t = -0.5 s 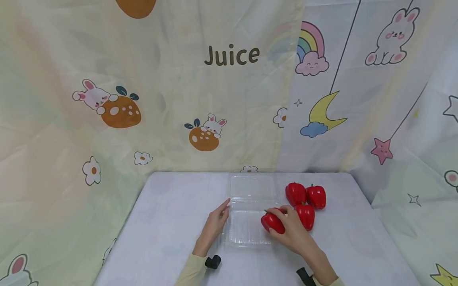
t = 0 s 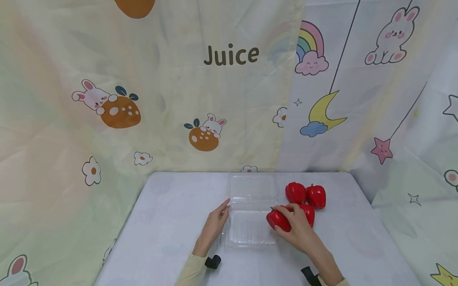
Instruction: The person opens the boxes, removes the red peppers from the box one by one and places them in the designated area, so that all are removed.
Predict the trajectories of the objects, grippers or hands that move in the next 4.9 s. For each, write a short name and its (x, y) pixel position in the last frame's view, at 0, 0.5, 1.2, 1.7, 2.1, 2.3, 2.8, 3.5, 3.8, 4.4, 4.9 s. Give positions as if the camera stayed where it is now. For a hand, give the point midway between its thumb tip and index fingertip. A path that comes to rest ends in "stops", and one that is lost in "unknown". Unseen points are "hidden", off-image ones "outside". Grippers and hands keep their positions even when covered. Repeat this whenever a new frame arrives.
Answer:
red bell pepper: (278, 221) (285, 219) (291, 219) (297, 217) (305, 216) (307, 216) (315, 212) (324, 211) (326, 213) (326, 215) (325, 217)
right hand: (277, 223) (284, 222) (291, 220) (297, 219) (304, 218) (306, 218) (316, 213) (328, 211) (330, 213) (330, 215) (329, 217)

